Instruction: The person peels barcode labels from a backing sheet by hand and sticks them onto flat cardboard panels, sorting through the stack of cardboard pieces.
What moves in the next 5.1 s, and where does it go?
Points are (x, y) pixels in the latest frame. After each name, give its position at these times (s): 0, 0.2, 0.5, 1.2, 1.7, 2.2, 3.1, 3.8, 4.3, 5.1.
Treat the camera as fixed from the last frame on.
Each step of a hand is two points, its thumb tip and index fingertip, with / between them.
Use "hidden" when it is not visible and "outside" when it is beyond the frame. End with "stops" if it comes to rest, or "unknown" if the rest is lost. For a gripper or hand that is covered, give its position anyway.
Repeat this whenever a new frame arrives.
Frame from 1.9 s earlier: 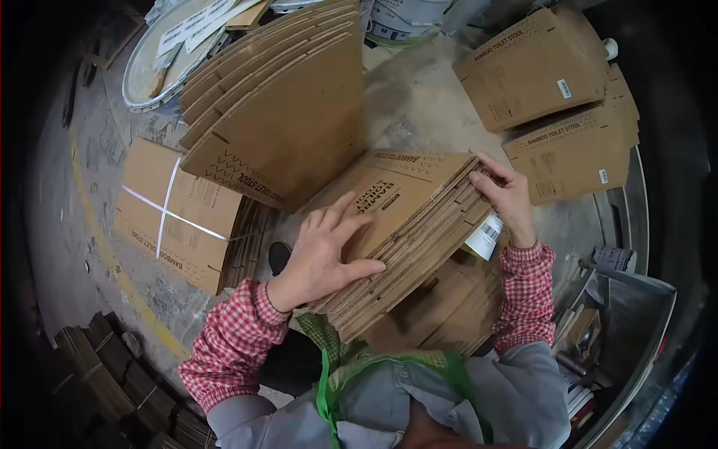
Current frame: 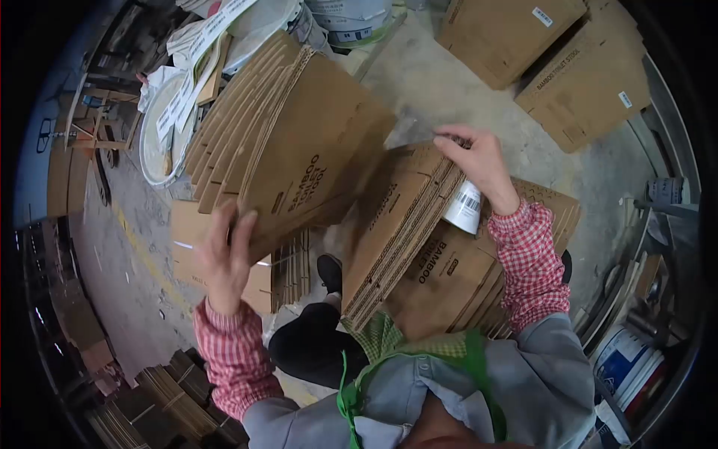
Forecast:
yellow backing sheet of barcode labels: (463, 208) (467, 209) (473, 210) (484, 214) (479, 219) (475, 215) (472, 204) (438, 192) (416, 178) (487, 119)
bundle of flat cardboard panels: (402, 224) (410, 233) (421, 245) (443, 268) (428, 265) (414, 224) (411, 218) (388, 207) (355, 185) (328, 156)
flat cardboard panel: (314, 157) (430, 204) (424, 224) (412, 207) (404, 224) (451, 50) (291, 176) hidden hidden hidden
left hand: (260, 221)/(249, 210) (354, 316)/(355, 301) (382, 330)/(388, 314) (364, 249)/(369, 214) (421, 188)/(466, 158) unknown
right hand: (441, 142)/(441, 135) (467, 146)/(452, 134) (467, 156)/(453, 153) (472, 152)/(464, 136) (466, 154)/(467, 145) (472, 144)/(467, 148) (459, 120)/(459, 130) (417, 110)/(423, 118) (386, 97)/(394, 100) (473, 40)/(476, 49)

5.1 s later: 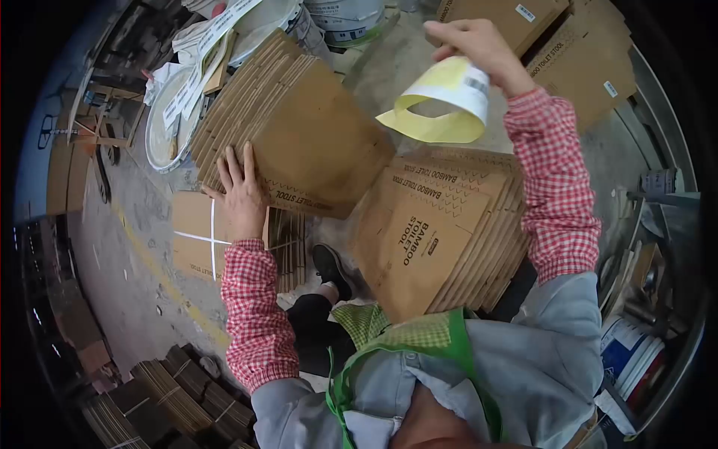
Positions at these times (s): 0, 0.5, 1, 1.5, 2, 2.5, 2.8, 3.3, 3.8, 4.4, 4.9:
yellow backing sheet of barcode labels: (447, 95) (586, 206) (452, 134) (454, 137) (458, 144) (391, 330) (380, 326) (386, 339) (382, 350) (399, 346) (408, 342)
bundle of flat cardboard panels: (314, 140) (277, 139) hidden hidden hidden hidden hidden hidden hidden hidden hidden
thick stack of flat cardboard panels: (438, 236) (344, 168) (341, 162) (343, 177) (325, 175) stops
left hand: (257, 178)/(250, 146) (353, 317)/(320, 293) (295, 243)/(276, 244) (297, 235)/(298, 233) (322, 264)/(319, 256) (383, 326)/(380, 311) (367, 325)/(364, 313) (363, 339)/(372, 325) (341, 328)/(346, 311) (399, 353)/(392, 343) (400, 357)/(394, 355)
right hand: (425, 28)/(436, 38) (612, 162)/(604, 155) (434, 93)/(437, 97) (394, 132)/(395, 128) (445, 96)/(444, 79) (418, 329)/(416, 319) (542, 222)/(550, 216) (434, 317)/(430, 291) (411, 370)/(390, 339) (408, 350)/(391, 330) (409, 356)/(402, 350)

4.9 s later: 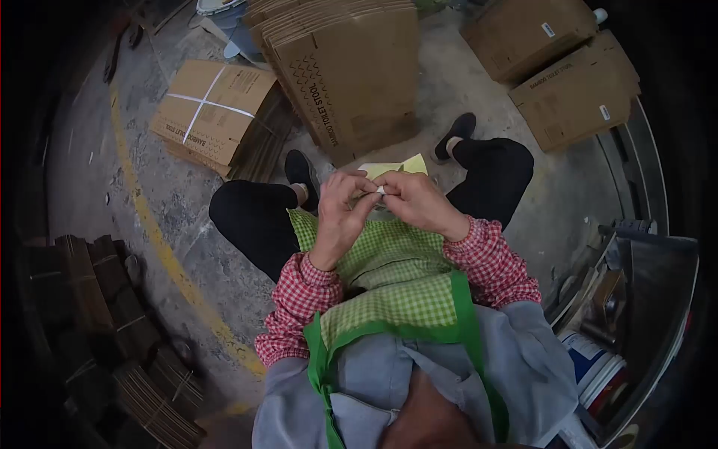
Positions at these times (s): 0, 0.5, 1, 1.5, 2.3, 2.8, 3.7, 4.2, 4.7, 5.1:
yellow backing sheet of barcode labels: (390, 173) (377, 151) (423, 153) (388, 215) (381, 219) (392, 208) (411, 184) (421, 179) (510, 102) (477, 85)
white barcode label: hidden hidden hidden hidden hidden hidden hidden (420, 182) (406, 84) (408, 54)
left hand: (374, 197)/(369, 188) (374, 191)/(373, 182) (387, 200)/(389, 181) (386, 196)/(378, 191) (383, 202)/(381, 192) (391, 196)/(386, 184) (399, 181)/(402, 169) (407, 179)/(409, 167) (389, 88)/(389, 85) (397, 59)/(394, 57)
right hand: (386, 196)/(379, 188) (393, 190)/(372, 160) (396, 199)/(384, 161) (392, 204)/(377, 173) (390, 196)/(381, 193) (395, 193)/(392, 190) (406, 180)/(406, 181) (417, 167)/(413, 173) (536, 88)/(527, 86) (444, 71)/(447, 70)

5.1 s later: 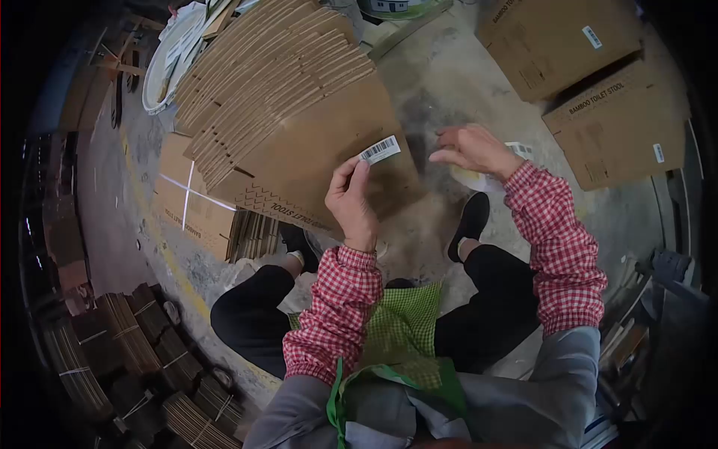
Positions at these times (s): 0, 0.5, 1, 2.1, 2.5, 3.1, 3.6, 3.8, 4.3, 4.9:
yellow backing sheet of barcode labels: (491, 171) (410, 167) (402, 166) (424, 167) (509, 175) (525, 214) (460, 269) (450, 277) (442, 257) (517, 220)
white barcode label: (379, 149) (373, 135) (373, 131) (365, 132) (365, 132) hidden hidden hidden (420, 233) (393, 183)
flat cardboard panel: (320, 157) (320, 157) (320, 157) (320, 157) (328, 165) (392, 251) (361, 247) (362, 244) (340, 249) (391, 218)
flat cardboard panel: hidden hidden hidden hidden hidden (306, 210) (306, 210) (317, 177) (104, 327) (223, 319)
left hand: (361, 165)/(359, 157) (361, 150)/(358, 145) (363, 144)/(359, 142) (306, 148)/(276, 123) (307, 162)/(269, 136) (381, 307)/(372, 291) (305, 163)/(279, 131) (285, 162)/(269, 133) unknown
right hand: (442, 154)/(449, 145) (389, 137)/(389, 134) (385, 133)/(390, 128) (396, 135)/(416, 120) (517, 121)/(525, 122) (589, 161)/(584, 145) (445, 250)/(440, 223) (440, 239)/(435, 224) (432, 214)/(429, 199) (544, 166)/(538, 163)

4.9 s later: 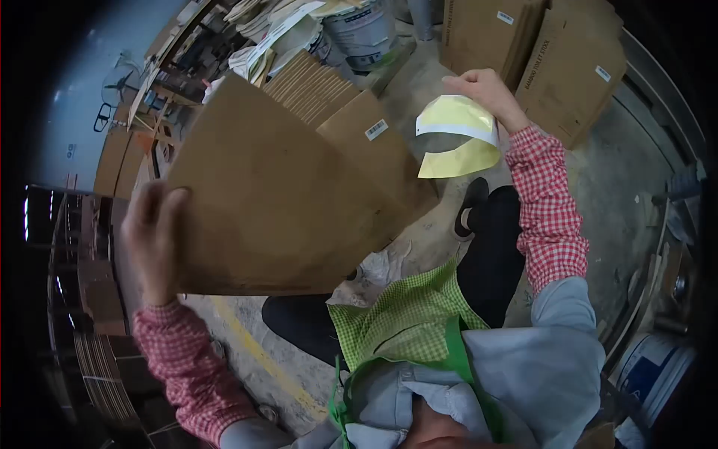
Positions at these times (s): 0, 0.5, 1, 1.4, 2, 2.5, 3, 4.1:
yellow backing sheet of barcode labels: (458, 129) (445, 148) (342, 203) (353, 209) (396, 231) (434, 194) (410, 160) (412, 134)
white barcode label: hidden hidden hidden hidden (380, 229) (386, 160) (379, 142) (374, 141)
flat cardboard panel: (280, 196) (349, 165) stops
left hand: (169, 197)/(162, 191) (371, 157)/(353, 126) (329, 196)/(324, 179) (354, 223)/(345, 210) (374, 236)/(372, 231) (372, 166)/(370, 164) (373, 149)/(369, 149) (343, 149)/(317, 144)
right hand: (444, 85)/(454, 94) (462, 117)/(467, 120) (369, 211)/(347, 188) (367, 212)/(358, 201) (390, 202)/(387, 204) (406, 165)/(411, 164) (387, 140)/(389, 139) (372, 143)/(391, 127)

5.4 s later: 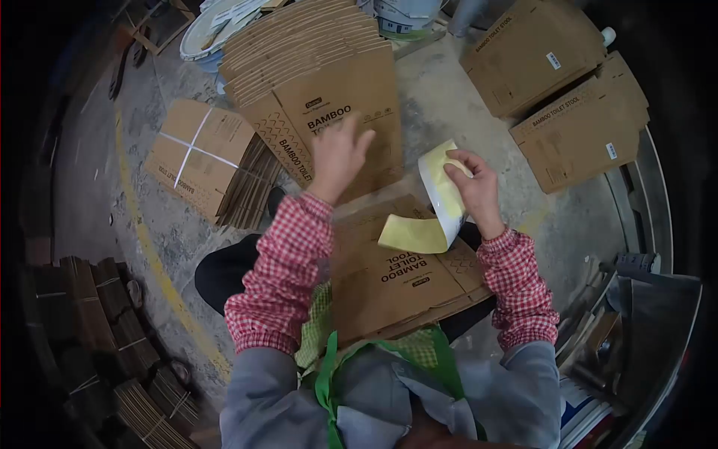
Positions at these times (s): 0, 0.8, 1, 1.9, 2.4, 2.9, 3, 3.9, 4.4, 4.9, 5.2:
yellow backing sheet of barcode labels: (441, 196) (465, 237) (459, 257) (460, 256) (479, 264) (583, 316) (615, 333) (498, 177) (447, 195) (442, 193) (449, 210)
thin bunch of flat cardboard panels: hidden (385, 219) (394, 238) (396, 223) (404, 232) (480, 248) (514, 252) (342, 123) (389, 104) stops
left hand: (362, 137)/(353, 108) (325, 239)/(334, 222) (300, 224)/(291, 212) (286, 108)/(275, 78) (341, 228)/(336, 237) (388, 212)/(386, 171) (434, 174)/(472, 117) (306, 167)/(299, 158) (425, 209)/(400, 156) (424, 194)/(393, 145) (435, 200)/(437, 173)
right hand: (446, 168)/(447, 157) (454, 171)/(448, 195) (456, 195)/(447, 196) (457, 180)/(441, 195) (458, 204)/(444, 211) (567, 232)/(545, 214) (590, 243)/(566, 205) (516, 135)/(514, 137) (469, 139)/(466, 142) (462, 181)/(451, 155) (458, 191)/(453, 179)

